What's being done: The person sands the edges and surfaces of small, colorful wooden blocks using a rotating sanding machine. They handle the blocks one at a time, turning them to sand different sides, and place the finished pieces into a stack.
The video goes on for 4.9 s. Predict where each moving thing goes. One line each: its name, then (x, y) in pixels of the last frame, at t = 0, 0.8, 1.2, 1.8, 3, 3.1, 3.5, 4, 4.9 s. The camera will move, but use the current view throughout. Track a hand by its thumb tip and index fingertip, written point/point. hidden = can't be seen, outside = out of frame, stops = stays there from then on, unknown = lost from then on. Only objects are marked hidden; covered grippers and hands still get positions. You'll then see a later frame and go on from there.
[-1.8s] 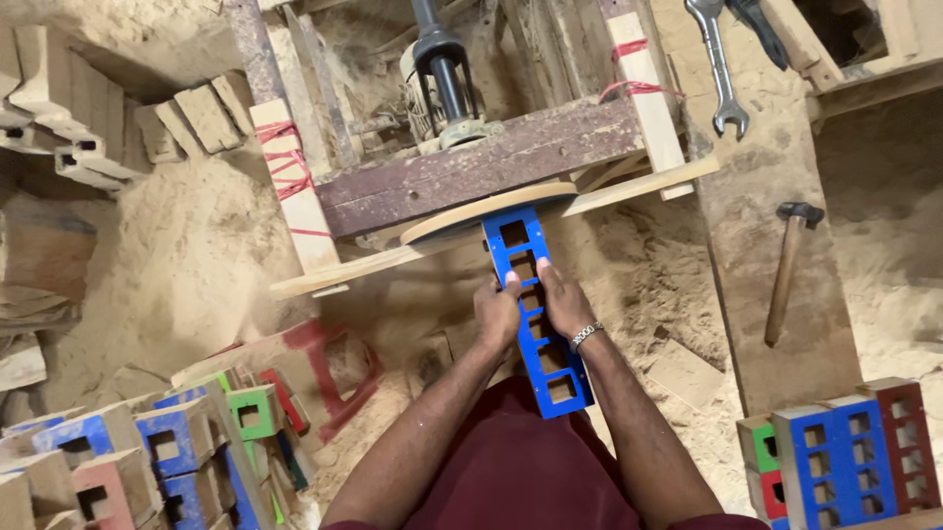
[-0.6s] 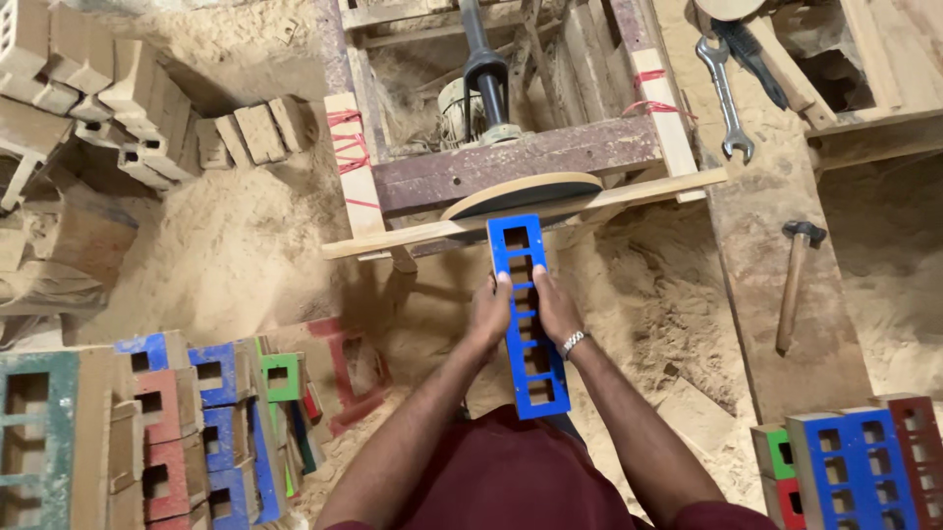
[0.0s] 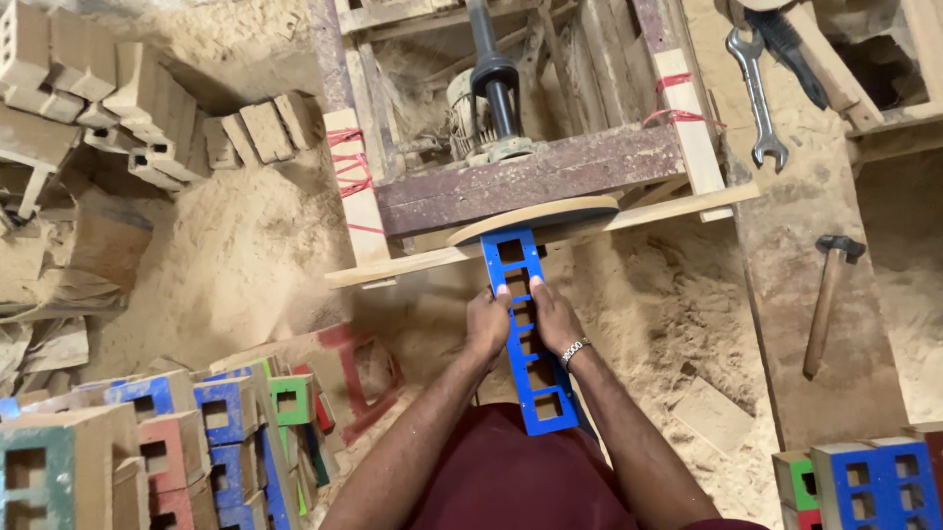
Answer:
long blue-faced wooden block with six square holes: (529, 330) (591, 321) (619, 303) (642, 378) (504, 379) (510, 384) (527, 389) (578, 436) (507, 283)
left hand: (505, 286)/(512, 293) (570, 280)/(568, 286) (598, 264)/(597, 268) (632, 412)/(625, 359) (451, 369)/(473, 354) (460, 368)/(480, 356) (473, 371)/(492, 362) (461, 382)/(494, 373) (455, 300)/(470, 307)
right hand: (538, 279)/(533, 291) (603, 273)/(591, 278) (632, 259)/(614, 262) (658, 393)/(634, 358) (540, 440)/(560, 375) (540, 443)/(562, 381) (570, 461)/(583, 400) (701, 512)/(700, 510) (609, 272)/(588, 264)

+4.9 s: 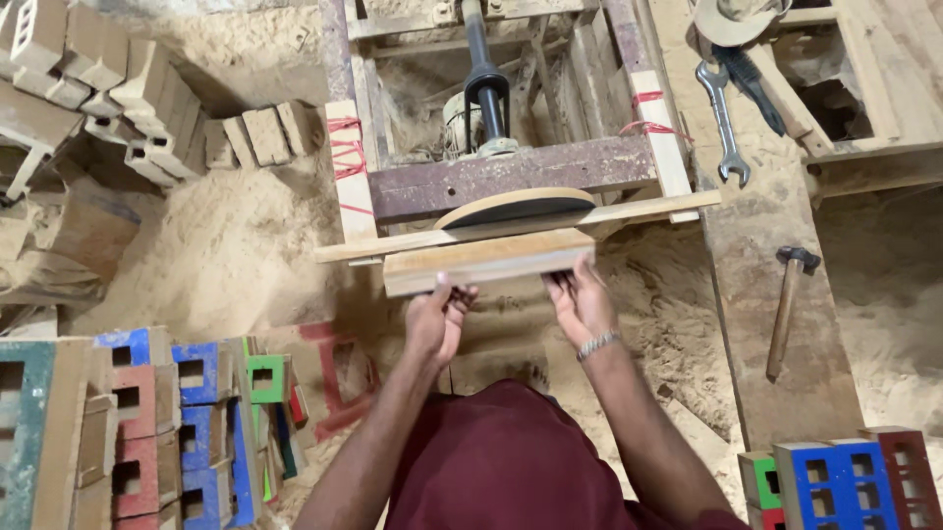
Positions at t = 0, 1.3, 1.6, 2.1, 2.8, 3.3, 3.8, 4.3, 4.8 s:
long blue-faced wooden block with six square holes: (489, 262) (531, 223) (578, 223) (670, 205) (740, 367) (851, 450) (843, 479) (889, 525) (889, 525)
left hand: (439, 275)/(453, 284) (501, 230)/(509, 241) (553, 222)/(560, 235) (627, 222)/(637, 228) (623, 297)/(637, 308) (569, 295)/(556, 299) (519, 289)/(504, 290) (529, 314)/(517, 313) (616, 403)/(642, 334)
right hand: (584, 255)/(566, 248) (624, 210)/(606, 218) (673, 206)/(653, 211) (779, 197)/(748, 187) (893, 510)/(852, 429) (726, 457)/(743, 448) (728, 485)/(757, 476) outside (845, 473)/(843, 472)

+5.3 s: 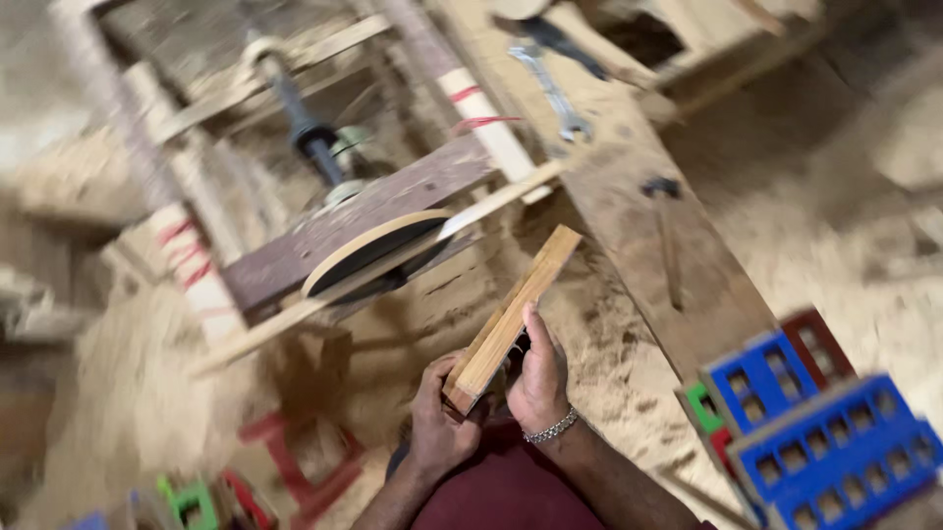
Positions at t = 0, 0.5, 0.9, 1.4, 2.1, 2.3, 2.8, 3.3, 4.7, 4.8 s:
long blue-faced wooden block with six square holes: (511, 319) (408, 361) (315, 331) (280, 328) (400, 256) (432, 242) (487, 263) (362, 374) (367, 273) (383, 267)
left hand: (490, 395)/(459, 360) (354, 405)/(364, 397) (272, 373)/(289, 371) (261, 364)/(271, 362) (376, 305)/(387, 305) (406, 292)/(411, 286) (450, 307)/(455, 302) (343, 409)/(337, 375) (340, 325)/(347, 324) (357, 318)/(363, 317)
right hand: (534, 310)/(515, 304) (525, 311)/(508, 329) (433, 278)/(428, 302) (395, 277)/(392, 301) (507, 216)/(499, 243) (535, 197)/(525, 228) (600, 215)/(576, 219) (527, 331)/(505, 281) (476, 236)/(476, 231) (490, 226)/(488, 225)

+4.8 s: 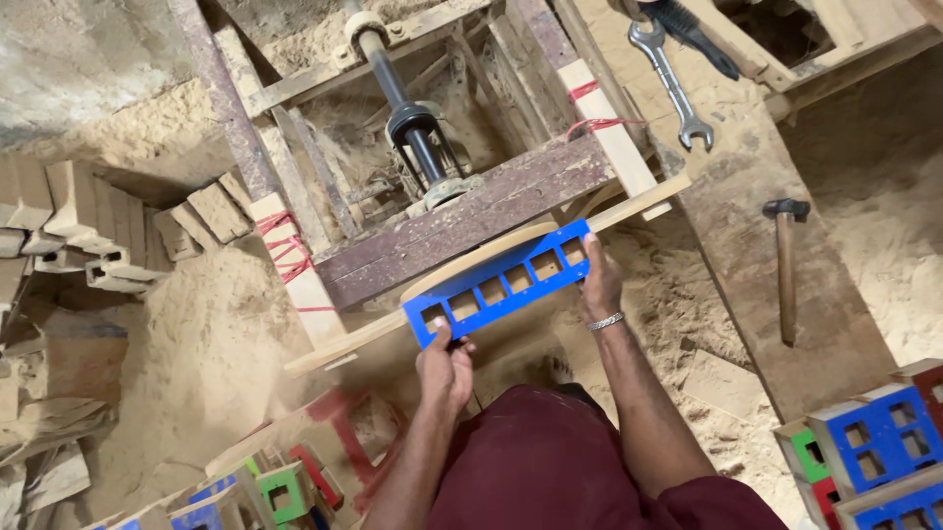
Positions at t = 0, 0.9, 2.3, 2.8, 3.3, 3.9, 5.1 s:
long blue-faced wooden block with six square holes: (500, 284) (631, 267) (585, 404) (524, 383) (508, 369) (577, 336) (494, 377)
left hand: (442, 322)/(447, 321) (556, 320)/(543, 302) (573, 434)/(555, 377) (485, 346)/(503, 336) (472, 327)/(489, 330) (544, 299)/(551, 302) (460, 338)/(473, 336)
right hand: (593, 236)/(583, 231) (740, 229)/(701, 218) (596, 445)/(611, 356) (516, 326)/(496, 335) (496, 306)/(493, 319) (571, 277)/(557, 280) (480, 313)/(480, 323)

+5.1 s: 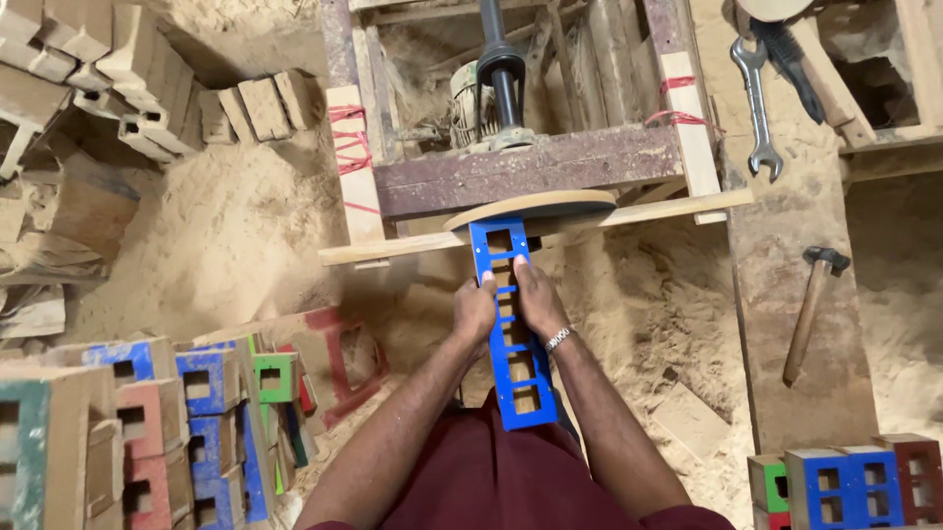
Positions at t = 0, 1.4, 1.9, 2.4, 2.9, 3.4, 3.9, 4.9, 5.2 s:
long blue-faced wooden block with six square holes: (513, 324) (653, 344) (539, 323) (562, 321) (643, 308) (524, 327) (462, 256) (578, 240) (629, 226)
left hand: (492, 277)/(502, 281) (621, 377)/(606, 323) (518, 275)/(531, 282) (543, 272)/(541, 277) (637, 267)/(630, 263) (457, 328)/(457, 316) (406, 272)/(408, 265) (525, 257)/(521, 255) (579, 240)/(580, 242)
right hand: (522, 258)/(513, 271) (669, 368)/(643, 329) (550, 261)/(536, 269) (573, 258)/(558, 270) (659, 252)/(636, 263) (628, 314)/(643, 275) (556, 239)/(536, 267) (682, 220)/(657, 230) (733, 210)/(701, 229)

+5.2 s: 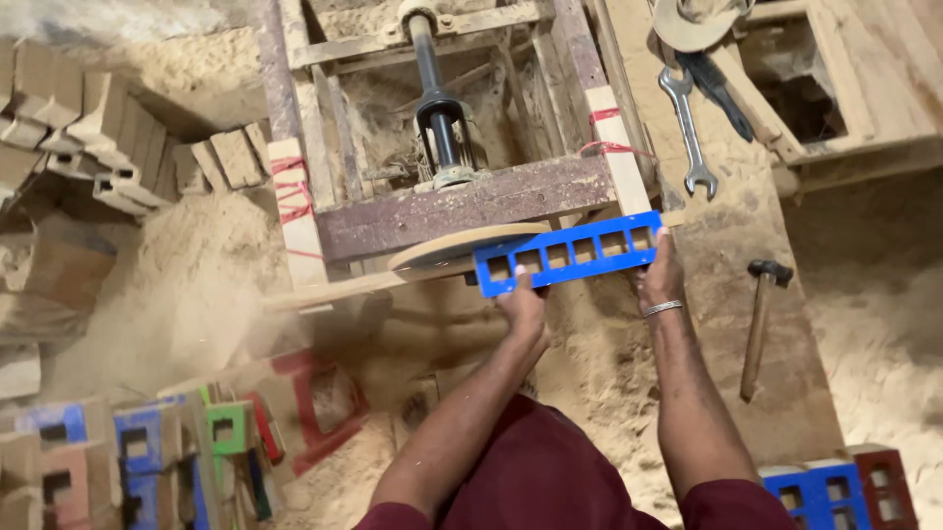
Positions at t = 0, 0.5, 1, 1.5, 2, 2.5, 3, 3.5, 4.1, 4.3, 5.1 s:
long blue-faced wooden block with six square holes: (569, 253) (564, 354) (436, 315) (412, 288) (456, 284) (501, 272) (532, 264) (564, 253) (623, 337) (591, 372) (407, 283)
left hand: (522, 270)/(524, 272) (482, 395)/(480, 356) (378, 335)/(384, 322) (360, 308)/(367, 299) (407, 307)/(409, 301) (450, 293)/(452, 287) (482, 284)/(483, 279) (515, 274)/(512, 269) (535, 381)/(530, 334) (499, 414)/(488, 359) (355, 304)/(364, 298)
right hand: (665, 231)/(638, 251) (687, 350)/(644, 316) (534, 295)/(517, 307) (502, 260)/(494, 282) (553, 257)/(538, 275) (598, 244)/(586, 242) (629, 237)/(614, 237) (663, 228)/(651, 227) (755, 343)/(705, 300) (724, 384)/(675, 324) (497, 259)/(485, 284)

